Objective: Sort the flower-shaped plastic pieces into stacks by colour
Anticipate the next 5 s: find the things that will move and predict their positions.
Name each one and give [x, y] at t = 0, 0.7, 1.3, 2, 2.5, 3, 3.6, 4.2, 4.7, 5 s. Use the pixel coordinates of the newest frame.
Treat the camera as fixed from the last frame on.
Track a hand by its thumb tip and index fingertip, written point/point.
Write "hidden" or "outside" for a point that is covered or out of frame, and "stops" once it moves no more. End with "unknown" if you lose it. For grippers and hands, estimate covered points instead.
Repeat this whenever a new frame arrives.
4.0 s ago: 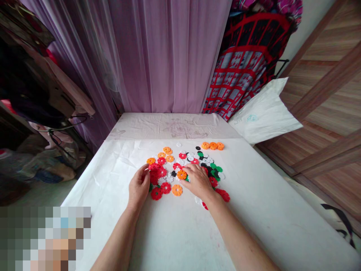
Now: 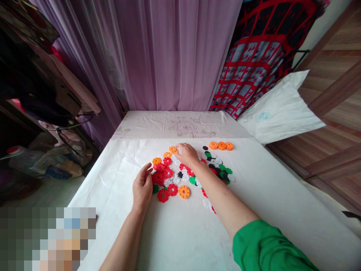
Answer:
orange flower piece: [173, 150] [174, 148] [186, 191] [184, 192] [184, 192] [184, 192] hidden hidden hidden hidden
orange flower piece: [176, 152] [176, 152] [176, 152] [176, 152] [175, 151] [178, 151] [185, 189] stops
right hand: [177, 153]/[175, 148] [173, 150]/[174, 144] [190, 195]/[186, 180] [188, 185]/[184, 178] [175, 152]/[172, 149] [177, 154]/[176, 147] [187, 194]/[181, 180] [181, 179]/[175, 174] [180, 168]/[175, 166] [172, 165]/[167, 166]

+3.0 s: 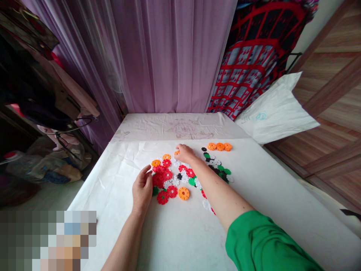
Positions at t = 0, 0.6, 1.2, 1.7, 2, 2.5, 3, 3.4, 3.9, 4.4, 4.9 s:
orange flower piece: [177, 153] [185, 191] [184, 193] [184, 193] [184, 193] [184, 193] [184, 193] [184, 193] [184, 193] hidden hidden
orange flower piece: hidden hidden hidden [167, 164] [168, 164] [177, 164] [179, 164] [179, 164] [181, 161] [184, 191] [183, 192]
right hand: [176, 156]/[176, 149] [186, 196]/[181, 181] [180, 180]/[174, 176] [180, 169]/[175, 168] [171, 167]/[167, 168] [184, 167]/[181, 168] [179, 166]/[179, 163] [179, 167]/[179, 156] [181, 165]/[180, 151] [186, 196]/[179, 177] [181, 198]/[179, 177]

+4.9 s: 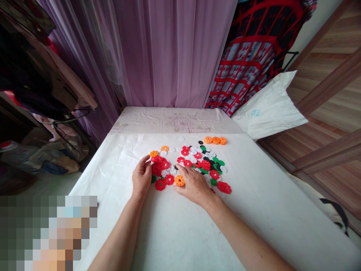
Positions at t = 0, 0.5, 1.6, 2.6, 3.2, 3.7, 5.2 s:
orange flower piece: [165, 148] [165, 148] [167, 149] [181, 179] [179, 182] [179, 182] hidden
orange flower piece: [154, 154] [154, 154] [154, 154] [154, 154] [154, 154] [153, 152] [180, 179]
left hand: [151, 164]/[150, 157] [150, 164]/[149, 157] [138, 163]/[137, 156] [140, 163]/[139, 154] stops
right hand: [177, 186]/[175, 166] [178, 180]/[176, 164] [168, 153]/[164, 144] [184, 184]/[176, 166] [160, 155]/[158, 150] [152, 156]/[151, 145] [179, 185]/[180, 167]

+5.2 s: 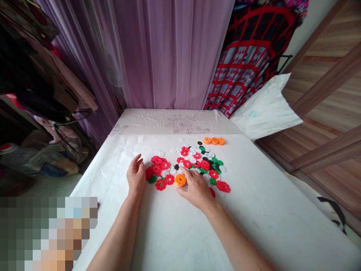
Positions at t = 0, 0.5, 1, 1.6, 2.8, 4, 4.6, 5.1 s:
stack of orange flower pieces: [180, 181] [181, 179] [185, 177] [228, 150] [229, 142] stops
right hand: [179, 185]/[180, 168] [179, 183]/[182, 166] [184, 182]/[187, 164] [224, 154]/[228, 143] [226, 145]/[231, 137] [234, 149]/[230, 146] [232, 151]/[229, 148] [222, 167]/[219, 161]

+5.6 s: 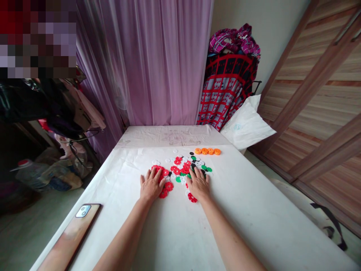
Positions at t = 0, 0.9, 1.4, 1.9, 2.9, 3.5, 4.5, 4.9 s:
pile of mixed-colour flower pieces: [178, 175] [184, 171] [180, 168] stops
red flower piece: hidden hidden [184, 181] [188, 177] [176, 193] stops
red flower piece: hidden hidden hidden hidden hidden hidden [169, 175] [180, 177]
left hand: [164, 178]/[162, 169] [170, 173]/[169, 165] [152, 175]/[155, 170] [152, 180]/[155, 174] stops
right hand: [187, 177]/[189, 169] [203, 169]/[200, 167] [191, 176]/[188, 172] [187, 181]/[188, 172] [177, 197]/[176, 183] [177, 197]/[174, 185] [166, 177]/[165, 173] [177, 180]/[176, 173]

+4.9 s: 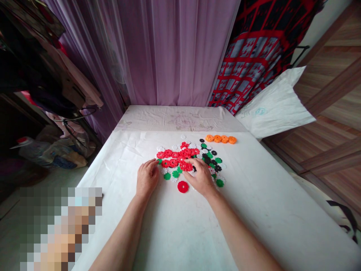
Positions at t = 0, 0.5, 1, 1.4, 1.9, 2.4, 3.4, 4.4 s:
red flower piece: [188, 167] [183, 185] [183, 186] [183, 186] [183, 186] [183, 186] hidden hidden
red flower piece: [173, 163] [173, 163] [173, 163] [173, 163] [174, 162] [174, 161] [190, 178] [183, 185]
right hand: [185, 171]/[184, 163] [186, 189]/[184, 182] [185, 190]/[183, 183] [185, 190]/[183, 183] [174, 166]/[173, 162] [173, 165]/[172, 158] [191, 181]/[191, 170] [183, 188]/[182, 179]

